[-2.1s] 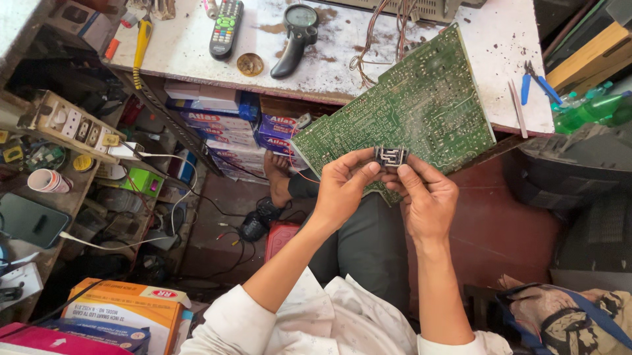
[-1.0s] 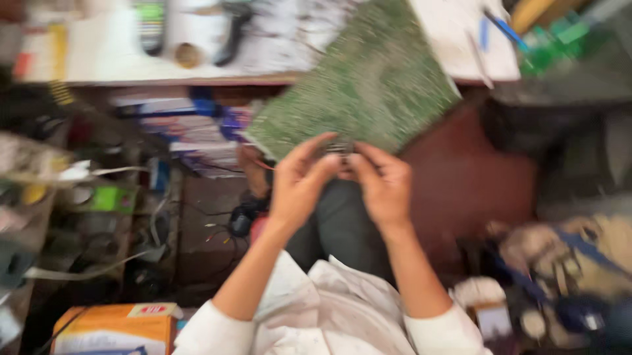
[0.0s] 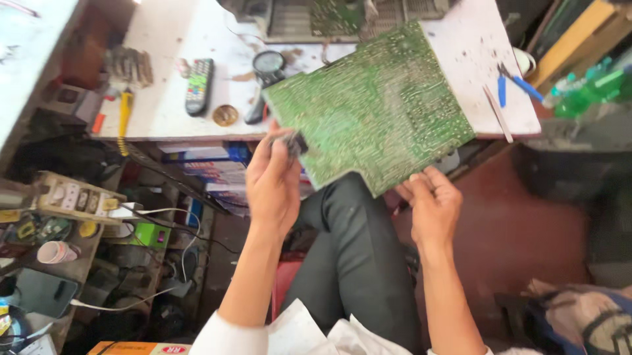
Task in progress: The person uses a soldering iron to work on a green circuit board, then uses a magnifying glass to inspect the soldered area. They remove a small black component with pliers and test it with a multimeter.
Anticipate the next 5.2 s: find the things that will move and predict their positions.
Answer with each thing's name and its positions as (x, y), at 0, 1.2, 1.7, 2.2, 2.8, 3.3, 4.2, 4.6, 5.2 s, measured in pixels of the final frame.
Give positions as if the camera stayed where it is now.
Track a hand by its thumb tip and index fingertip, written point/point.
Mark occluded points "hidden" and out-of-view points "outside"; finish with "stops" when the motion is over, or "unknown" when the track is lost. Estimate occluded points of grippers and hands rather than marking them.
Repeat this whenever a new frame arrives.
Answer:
small black component: (292, 144) (365, 189) (415, 217) (414, 218) (413, 220) (412, 222) (408, 229) (405, 234) (406, 222)
green circuit board: (370, 110) (348, 123) stops
left hand: (277, 148)/(285, 135) (357, 197)/(360, 177) (405, 226)/(414, 215) (403, 225)/(412, 216) (399, 225)/(410, 218) (399, 226)/(410, 219) (396, 228)/(404, 211) (392, 231)/(403, 215) (393, 227)/(401, 209)
right hand: (413, 178)/(418, 164) (410, 202)/(410, 187) (428, 222)/(433, 207) (424, 226)/(430, 208) (429, 226)/(429, 209) (428, 227)/(427, 211) (419, 246)/(430, 224) (414, 249)/(428, 224) (419, 237)/(423, 220)

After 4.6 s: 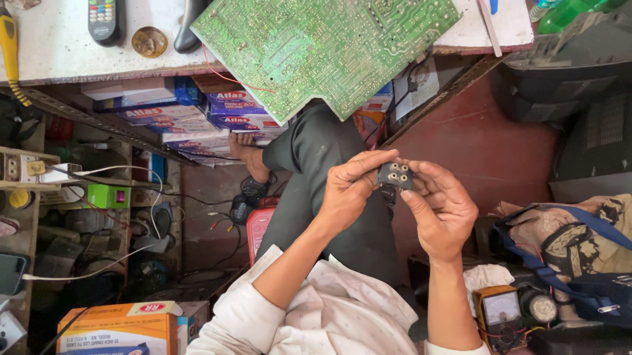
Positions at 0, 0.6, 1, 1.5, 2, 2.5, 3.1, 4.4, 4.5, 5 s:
small black component: (396, 176) (397, 163) (393, 159) (392, 160) (388, 152) (364, 133) (383, 137) (407, 196) (411, 213) (367, 180)
yellow analog multimeter: (502, 316) (502, 316) (502, 316) (502, 316) (502, 316) (502, 316) (502, 316) (512, 313) (529, 328) (412, 192)
left hand: (382, 173)/(394, 154) (383, 169)/(391, 147) (382, 167)/(387, 150) (381, 165)/(388, 151) (376, 160)/(381, 144) (357, 143)/(359, 128) (370, 145)/(373, 129) (402, 194)/(417, 186) (405, 208)/(421, 199) (403, 188)/(396, 166)
right hand: (407, 192)/(423, 163) (412, 178)/(417, 159) (411, 163)/(408, 154) (411, 166)/(409, 154) (405, 159)/(405, 143) (383, 132)/(381, 117) (418, 153)/(414, 141) (490, 306)/(519, 302) (498, 306)/(518, 297) (395, 228)/(440, 183)

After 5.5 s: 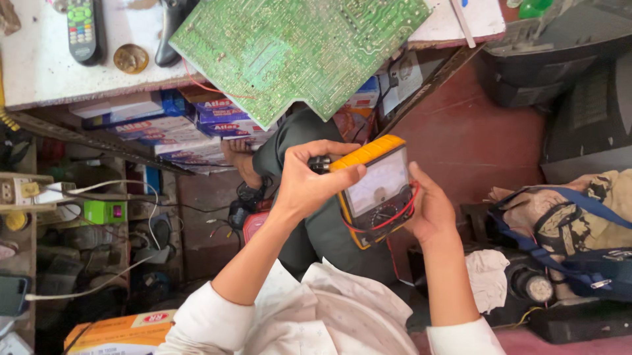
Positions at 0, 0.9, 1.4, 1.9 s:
small black component: (319, 164) (297, 159) (286, 157) (281, 153)
yellow analog multimeter: (376, 192) (334, 192) (341, 181) (337, 183)
red and black test probes: (405, 205) (567, 176) (375, 175) (369, 172)
left hand: (357, 169)/(355, 151) (296, 157)/(302, 160) (316, 148)/(316, 148) (312, 142)/(307, 150)
right hand: (415, 167)/(399, 163) (573, 198)/(578, 171) (358, 207)/(366, 196) (349, 191)/(360, 204)

